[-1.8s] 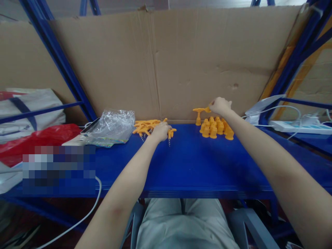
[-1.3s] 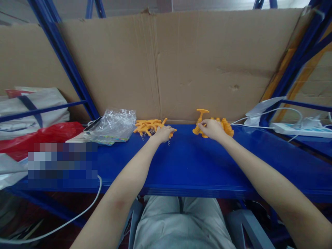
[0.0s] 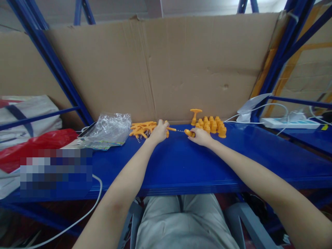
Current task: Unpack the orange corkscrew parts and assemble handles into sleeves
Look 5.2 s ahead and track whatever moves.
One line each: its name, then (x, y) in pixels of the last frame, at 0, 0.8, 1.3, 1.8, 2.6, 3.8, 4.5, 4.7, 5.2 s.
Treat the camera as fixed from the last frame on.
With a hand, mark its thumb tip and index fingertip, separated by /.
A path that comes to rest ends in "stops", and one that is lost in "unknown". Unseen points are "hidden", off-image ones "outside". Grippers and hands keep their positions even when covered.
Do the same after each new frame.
orange corkscrew sleeve: (190, 133) (191, 132) (192, 132) (188, 131) stops
left hand: (165, 129)/(168, 127) (171, 130)/(172, 128) (172, 134)/(172, 132) (175, 135)/(173, 132) (175, 132)/(172, 130) stops
right hand: (189, 137)/(189, 135) (190, 135)/(191, 134) (191, 134)/(192, 131) (187, 134)/(188, 128) (188, 133)/(187, 125) (187, 129)/(188, 131) (187, 125)/(188, 131) stops

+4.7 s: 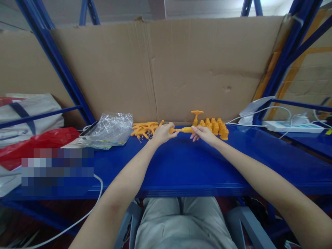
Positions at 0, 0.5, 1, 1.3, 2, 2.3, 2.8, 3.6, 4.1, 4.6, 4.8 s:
orange T-shaped corkscrew handle: (172, 130) (172, 131) (177, 134) (179, 135) (179, 133) (189, 119) (189, 111) stops
orange corkscrew sleeve: (188, 130) (188, 131) (189, 136) (190, 136) (188, 137) (192, 134) (187, 122) stops
left hand: (177, 132)/(173, 129) (176, 133)/(173, 130) (180, 136)/(177, 132) (182, 136)/(180, 133) (175, 126)/(175, 118) (165, 126)/(165, 125) (165, 129)/(166, 130) (164, 129)/(165, 130) (165, 130)/(166, 131) (163, 130)/(165, 131) (162, 132)/(166, 132)
right hand: (190, 125)/(191, 135) (189, 125)/(189, 134) (185, 137)/(183, 134) (186, 137)/(184, 135) (186, 140)/(181, 140) (188, 128)/(183, 127) (188, 118)/(184, 116) (188, 118)/(185, 117) (188, 119)/(185, 119) (190, 119)/(187, 118) (189, 117)/(187, 117)

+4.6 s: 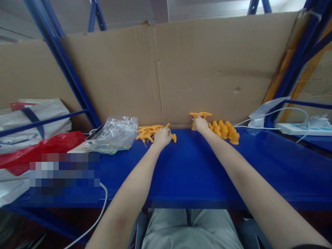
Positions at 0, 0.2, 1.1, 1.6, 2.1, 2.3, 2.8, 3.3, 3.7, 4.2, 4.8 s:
orange T-shaped corkscrew handle: (174, 138) (174, 138) (174, 139) (171, 126) (166, 123) (170, 124) (180, 130) (179, 136) (178, 138) (178, 133) (178, 134)
orange corkscrew sleeve: hidden hidden (206, 133) (206, 133) (206, 133) (206, 133) (206, 135) (204, 136) (202, 137) (201, 138) (202, 133)
left hand: (168, 133)/(170, 135) (168, 135)/(171, 135) (170, 141)/(175, 136) (168, 131)/(170, 118) (166, 125)/(163, 114) (171, 125)/(166, 115) (181, 132)/(176, 122) (181, 137)/(183, 129) (178, 139)/(181, 137) (178, 135)/(180, 133) (178, 136)/(180, 132)
right hand: (196, 121)/(192, 121) (195, 120)/(193, 120) (208, 128)/(205, 125) (208, 132)/(207, 131) (208, 132)/(206, 133) (208, 133)/(206, 134) (206, 133)/(205, 134) (203, 134)/(198, 130) (201, 134)/(198, 130) (199, 139)/(200, 137) (201, 135)/(199, 132)

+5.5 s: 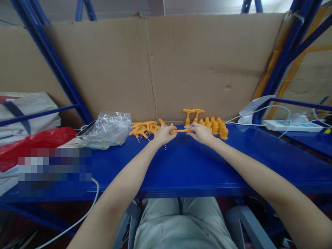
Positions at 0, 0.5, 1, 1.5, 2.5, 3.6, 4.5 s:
right hand: (187, 132)/(183, 127) (188, 131)/(183, 124) (185, 126)/(187, 126) (187, 130)/(189, 126) (188, 124)/(190, 128) (188, 126)/(192, 129) (188, 125)/(189, 129)

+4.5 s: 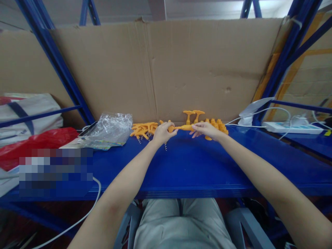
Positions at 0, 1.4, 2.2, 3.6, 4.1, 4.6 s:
orange T-shaped corkscrew handle: (172, 129) (180, 124) (184, 113) stops
orange corkscrew sleeve: (187, 128) (188, 130) (182, 124) stops
left hand: (175, 129)/(174, 127) (176, 133)/(180, 120) (169, 131)/(170, 122) (170, 132)/(173, 123) (166, 133)/(171, 133) (164, 139)/(169, 138)
right hand: (189, 126)/(189, 131) (185, 133)/(180, 132) (184, 121)/(180, 118) (184, 123)/(181, 119) unknown

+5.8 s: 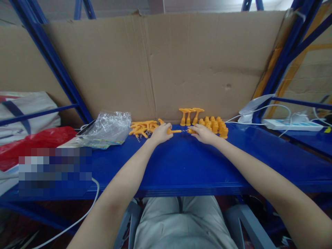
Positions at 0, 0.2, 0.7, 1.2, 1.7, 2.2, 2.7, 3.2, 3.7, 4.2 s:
orange corkscrew sleeve: (192, 131) (190, 129) (189, 129) (190, 128) (188, 126) stops
left hand: (171, 133)/(171, 130) (172, 134)/(172, 131) (172, 133)/(172, 130) (176, 132)/(173, 128) (175, 129)/(172, 125) stops
right hand: (191, 133)/(186, 128) (189, 132)/(187, 129) (189, 131)/(184, 128) (188, 129)/(187, 125) (189, 129)/(188, 125) (190, 124)/(187, 128) (190, 120)/(190, 133) (188, 130)/(186, 120) (188, 128)/(185, 126) (187, 128)/(186, 130)

